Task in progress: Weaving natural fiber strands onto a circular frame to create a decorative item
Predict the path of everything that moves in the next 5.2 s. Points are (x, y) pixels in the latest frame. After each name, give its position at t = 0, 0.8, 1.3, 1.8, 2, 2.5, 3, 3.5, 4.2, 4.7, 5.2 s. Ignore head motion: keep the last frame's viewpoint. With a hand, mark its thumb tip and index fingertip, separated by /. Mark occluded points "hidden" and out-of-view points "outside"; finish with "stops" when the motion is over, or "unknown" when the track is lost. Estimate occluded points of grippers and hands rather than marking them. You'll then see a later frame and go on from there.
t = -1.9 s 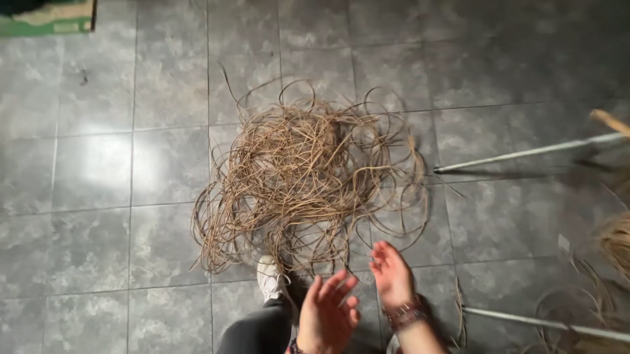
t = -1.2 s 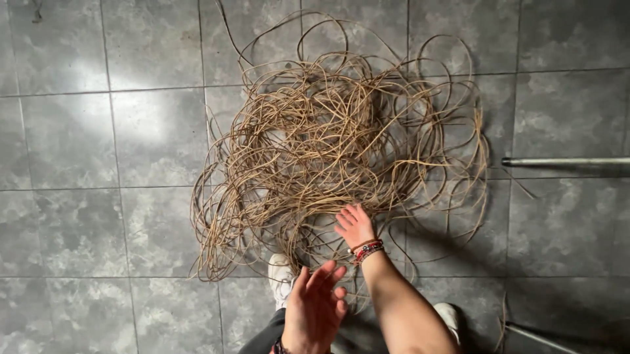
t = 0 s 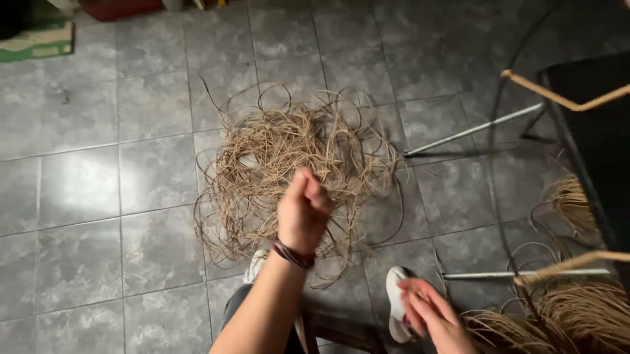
tan fiber strand: (345, 241) (368, 271) (365, 232) (356, 284) (372, 267) (371, 228) outside outside outside outside outside
left hand: (313, 179)/(317, 191) (330, 197)/(335, 202) (394, 285)/(392, 284) (288, 171)/(299, 167) (375, 297)/(379, 305) (391, 254)/(403, 257) outside outside (440, 295)/(454, 303) outside outside
right hand: (406, 295)/(404, 285) (389, 303)/(395, 326) (385, 234)/(367, 243) (402, 328)/(393, 331) (401, 292)/(373, 284) (393, 324)/(378, 329) outside outside outside outside outside

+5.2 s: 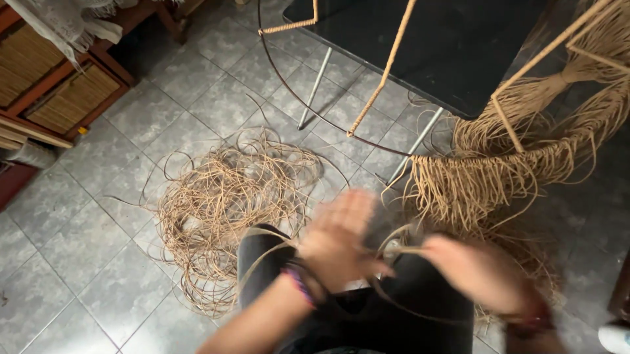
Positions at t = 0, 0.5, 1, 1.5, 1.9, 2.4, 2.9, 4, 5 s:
tan fiber strand: (394, 248) (372, 215) (364, 204) (388, 215) (380, 190) (378, 158) (359, 162) (402, 170) (387, 182)
left hand: (386, 265)/(363, 200) (334, 244)/(323, 196) (328, 226)/(320, 209) (373, 216)/(358, 215) (374, 191)/(362, 177) (377, 192)/(384, 162) (387, 187)/(383, 174) (405, 156)/(399, 155) (407, 240)/(409, 248)
right hand: (439, 259)/(435, 253) (430, 248)/(428, 246) (415, 234)/(419, 234) (417, 228)/(422, 229) (416, 206)/(418, 210) (400, 153)/(403, 152) (395, 169)/(397, 160) (406, 187)/(403, 183) (399, 193)/(396, 189)

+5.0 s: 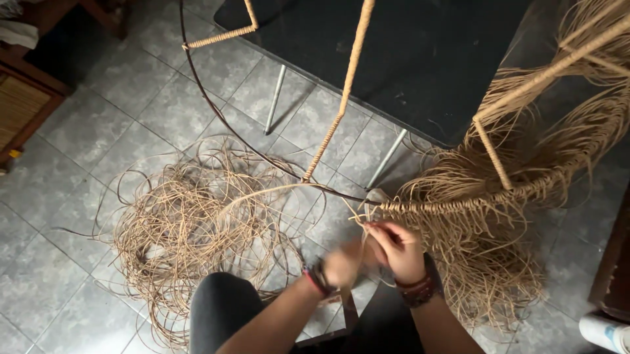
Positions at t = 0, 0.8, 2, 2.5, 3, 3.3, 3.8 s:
tan fiber strand: (356, 216) (358, 220) (356, 220) (360, 225) (371, 218) (370, 216) (366, 217)
left hand: (382, 283)/(384, 291) (357, 298)/(354, 297) (360, 261)/(358, 261) (346, 256)/(349, 238) (372, 205)/(368, 204) (371, 176)/(366, 177) (365, 157)/(363, 161)
right hand: (369, 231)/(367, 226) (378, 236)/(370, 227) (377, 233)/(371, 229) (382, 234)/(375, 233) (382, 233)/(377, 229) (383, 234)/(374, 235) (373, 250)/(366, 251)

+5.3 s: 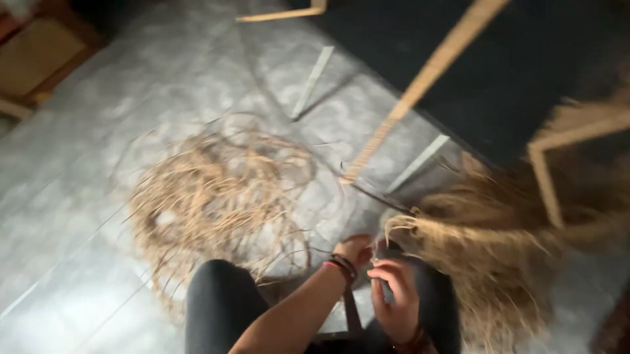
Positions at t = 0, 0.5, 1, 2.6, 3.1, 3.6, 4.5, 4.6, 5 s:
tan fiber strand: hidden hidden hidden (262, 261) (273, 218) (288, 214) (273, 233) (309, 239) (319, 272)
left hand: (372, 239)/(373, 237) (265, 215)/(264, 213) (247, 200)/(252, 196) (183, 235)/(186, 229) (299, 280)/(296, 258) (309, 300)/(312, 299) (272, 229)/(285, 232) (313, 272)/(318, 281) (306, 272)/(319, 244)
right hand: (380, 274)/(370, 270) (295, 215)/(293, 209) (279, 209)/(288, 186) (297, 265)/(301, 284) (275, 233)/(266, 247) (284, 232)/(270, 248) (324, 280)/(321, 289) (327, 250)/(316, 249) (331, 257)/(321, 271)

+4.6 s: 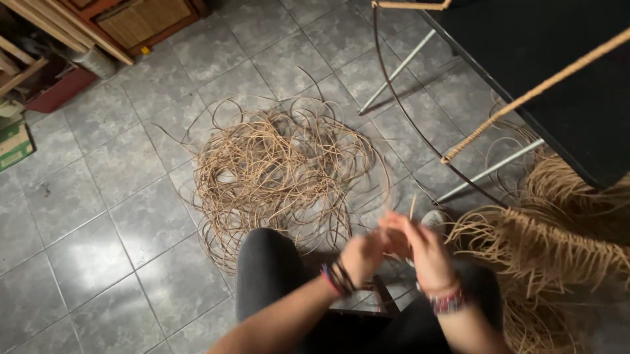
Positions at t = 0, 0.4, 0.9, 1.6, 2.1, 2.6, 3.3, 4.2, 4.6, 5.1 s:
tan fiber strand: (386, 211) (395, 240) (438, 236) (455, 272) (462, 258) (457, 247) (439, 252) (452, 241) (456, 203) (425, 174)
left hand: (384, 242)/(387, 251) (382, 238)/(399, 216) (450, 242)/(470, 243) (434, 223)/(421, 175) (395, 230)/(386, 214) (377, 219)/(379, 211) (411, 257)/(419, 208) (415, 226)/(411, 219) (469, 243)/(481, 235) (444, 213)/(452, 184)
right hand: (405, 224)/(390, 223) (410, 229)/(396, 240) (434, 256)/(423, 278) (476, 290)/(469, 289) (544, 313)/(539, 326) (532, 305)/(524, 296) (477, 277)/(477, 275) (489, 270)/(487, 273) (490, 226)/(486, 222) (464, 192)/(466, 193)

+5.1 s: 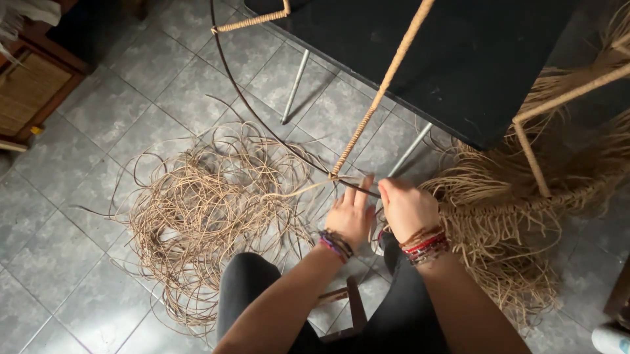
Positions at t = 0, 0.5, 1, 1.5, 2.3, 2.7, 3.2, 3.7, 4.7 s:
tan fiber strand: (340, 180) (373, 223) (385, 212) (386, 218) (380, 225) stops
left hand: (373, 211)/(368, 181) (372, 253)/(369, 247) (392, 205)/(384, 193) (384, 239)/(385, 233) (397, 290)/(390, 301) (376, 303)/(374, 308) (380, 279)/(386, 273) (391, 261)/(389, 269) (366, 241)/(371, 231)
right hand: (380, 188)/(383, 188) (388, 244)/(376, 232) (389, 227)/(390, 222) (391, 227)/(384, 229) (388, 236)/(386, 234) (386, 230)/(386, 231) stops

